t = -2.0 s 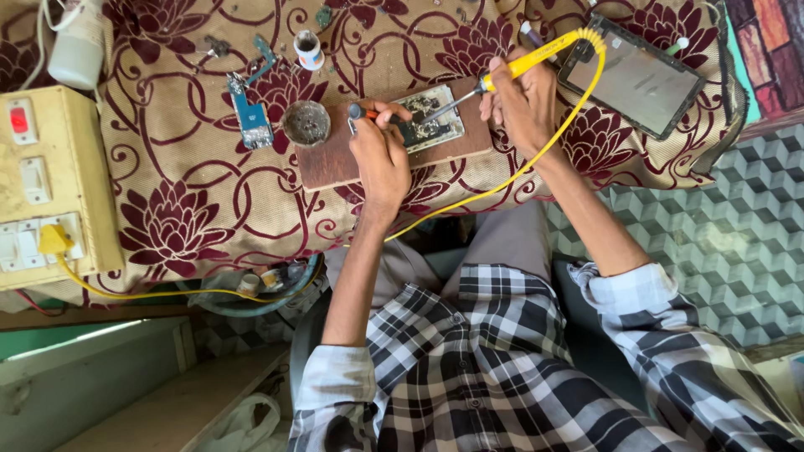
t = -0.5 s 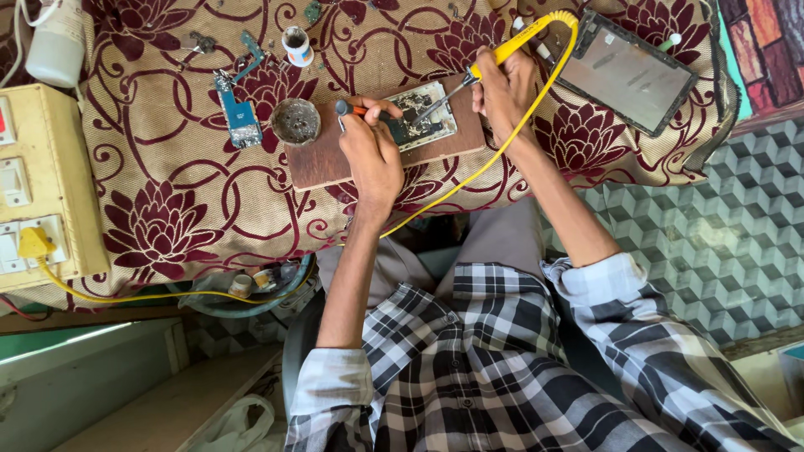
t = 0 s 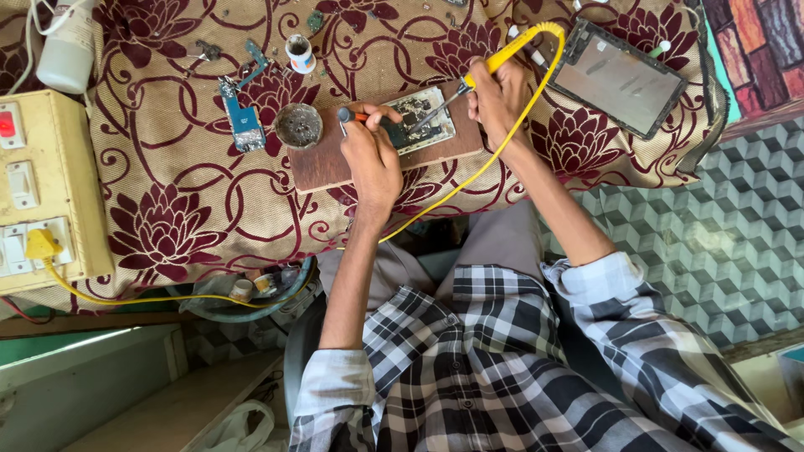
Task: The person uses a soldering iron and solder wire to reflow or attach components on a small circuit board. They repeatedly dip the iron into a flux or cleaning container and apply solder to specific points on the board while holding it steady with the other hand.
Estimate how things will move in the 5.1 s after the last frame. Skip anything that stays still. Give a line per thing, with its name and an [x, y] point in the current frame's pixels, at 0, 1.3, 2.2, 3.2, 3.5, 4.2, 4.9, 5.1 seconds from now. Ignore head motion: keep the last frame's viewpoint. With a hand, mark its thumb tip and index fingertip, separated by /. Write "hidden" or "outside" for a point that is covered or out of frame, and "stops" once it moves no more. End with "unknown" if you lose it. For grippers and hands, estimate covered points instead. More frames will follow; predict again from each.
yellow soldering iron: [490, 65] [521, 71] [516, 82] [486, 61] [487, 75] [496, 64] [522, 104] [524, 104]
small orange and grey screwdriver: [356, 116] [351, 117] [368, 136] [362, 136] [363, 135] [366, 134] [366, 142] [365, 142]
left hand: [371, 119]/[375, 116] [368, 124]/[372, 119] [375, 136]/[382, 124] [371, 147]/[380, 123] [372, 142]/[377, 122] [376, 148]/[382, 125] [374, 140]/[380, 131] [373, 139]/[380, 133]
right hand: [474, 66]/[475, 86] [520, 55]/[515, 71] [510, 67]/[497, 90] [472, 53]/[480, 72] [477, 59]/[481, 76] [469, 68]/[476, 74] [529, 97]/[515, 98] [523, 100]/[512, 95]

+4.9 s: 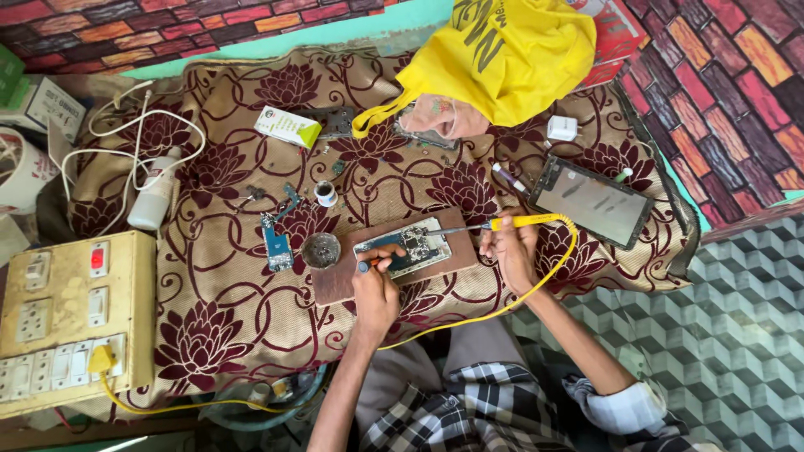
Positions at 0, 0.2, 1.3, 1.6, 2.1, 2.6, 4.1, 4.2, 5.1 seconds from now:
yellow soldering iron: [502, 223] [504, 223] [496, 234] [498, 228] [494, 237] [489, 239] [493, 235] [495, 232] [492, 238]
right hand: [507, 218]/[496, 219] [502, 221]/[494, 216] [491, 229]/[482, 233] [500, 223]/[488, 226] [484, 233]/[478, 236] [481, 237]/[475, 236] [486, 232]/[478, 235] [493, 227]/[481, 230] [478, 235]/[476, 235]

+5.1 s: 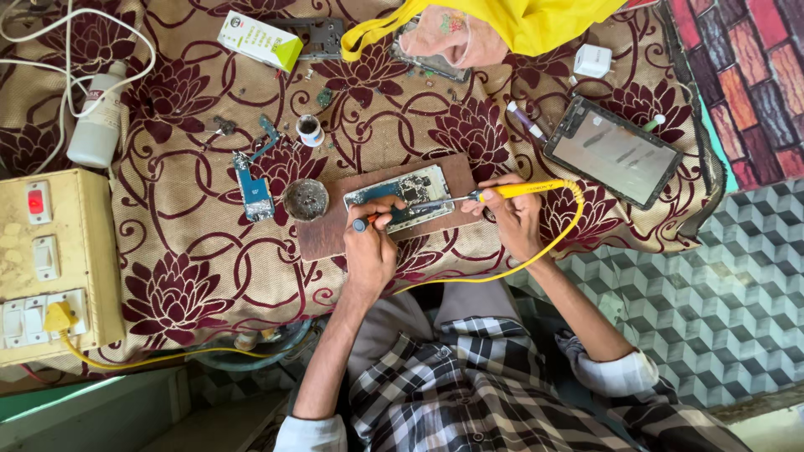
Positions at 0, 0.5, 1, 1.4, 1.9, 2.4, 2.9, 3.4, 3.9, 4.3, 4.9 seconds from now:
yellow soldering iron: [501, 192] [507, 190] [521, 193] [505, 197] [501, 205] [502, 201] [515, 190] [511, 192] [516, 193] stops
right hand: [486, 189]/[483, 187] [502, 184]/[493, 184] [524, 190]/[514, 187] [497, 195]/[493, 192] [487, 205]/[490, 198] [494, 199]/[493, 192] [518, 190]/[507, 187] [508, 183]/[507, 188] [512, 184]/[509, 188] stops

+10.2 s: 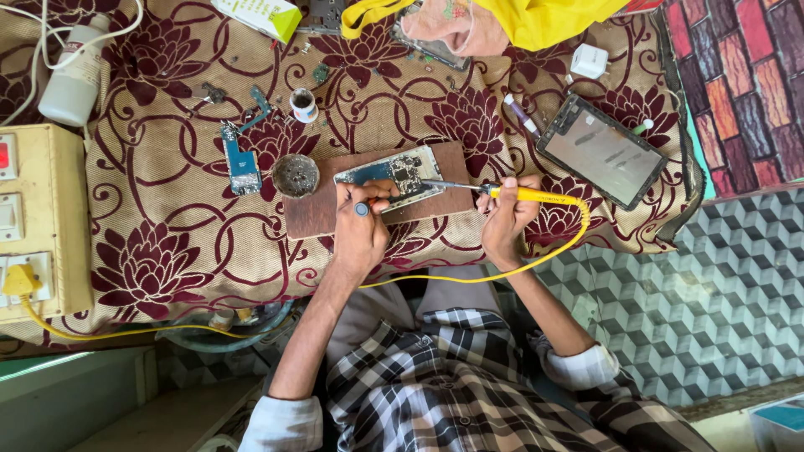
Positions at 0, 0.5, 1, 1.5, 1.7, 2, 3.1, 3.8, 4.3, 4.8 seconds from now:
yellow soldering iron: [509, 193] [509, 195] [507, 190] [515, 176] [519, 167] [519, 166] [512, 173] [515, 168] [507, 169] [507, 168]
small orange and grey screwdriver: [371, 205] [370, 205] [369, 205] [359, 218] [364, 220] [372, 220] [358, 222] [385, 270] [384, 275] [343, 216]
left hand: [373, 203]/[378, 195] [372, 206]/[378, 196] [371, 205]/[376, 195] [368, 208]/[379, 208] [364, 211]/[369, 209] [375, 207]/[376, 210] [361, 216]/[361, 223] [386, 257]/[396, 250] [382, 256]/[392, 248] [337, 246]/[359, 217]
right hand: [511, 181]/[507, 189] [509, 182]/[508, 192] [512, 182]/[504, 184] [522, 167]/[515, 168] [535, 159]/[519, 171] [533, 155]/[512, 169] [524, 168]/[507, 170] [528, 164]/[507, 172] [520, 164]/[499, 153] [512, 159]/[498, 156]

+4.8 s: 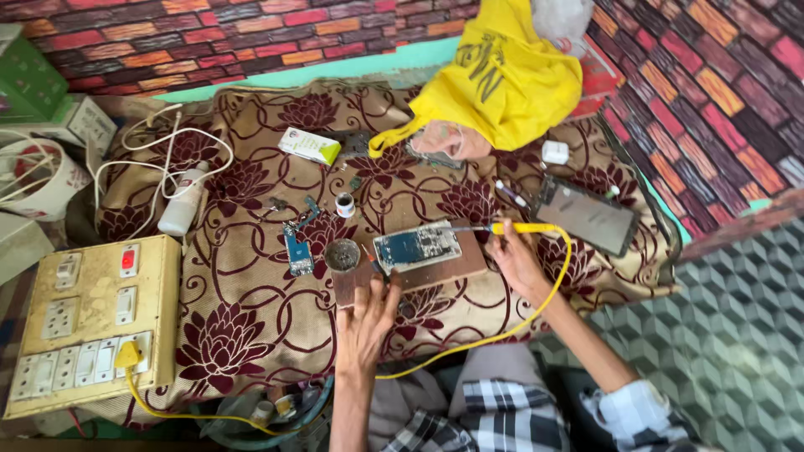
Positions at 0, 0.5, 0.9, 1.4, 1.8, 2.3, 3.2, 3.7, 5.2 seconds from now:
small orange and grey screwdriver: [378, 267] [372, 271] [393, 282] [393, 282] [393, 282] [393, 282] [393, 282] [393, 282] [363, 283]
left hand: [377, 302]/[391, 274] [364, 316]/[381, 283] [426, 384]/[432, 361] [454, 294]/[454, 269] [459, 270]/[454, 244] [468, 268]/[455, 239] [447, 296]/[416, 267] [440, 318]/[398, 298] [357, 296]/[354, 282]
right hand: [509, 220]/[498, 220] [507, 226]/[496, 228] [505, 230]/[497, 230] [498, 227]/[490, 232] [504, 236]/[493, 241] [502, 230]/[492, 231] [525, 224]/[512, 218] [506, 224]/[501, 226] [514, 222]/[498, 228]

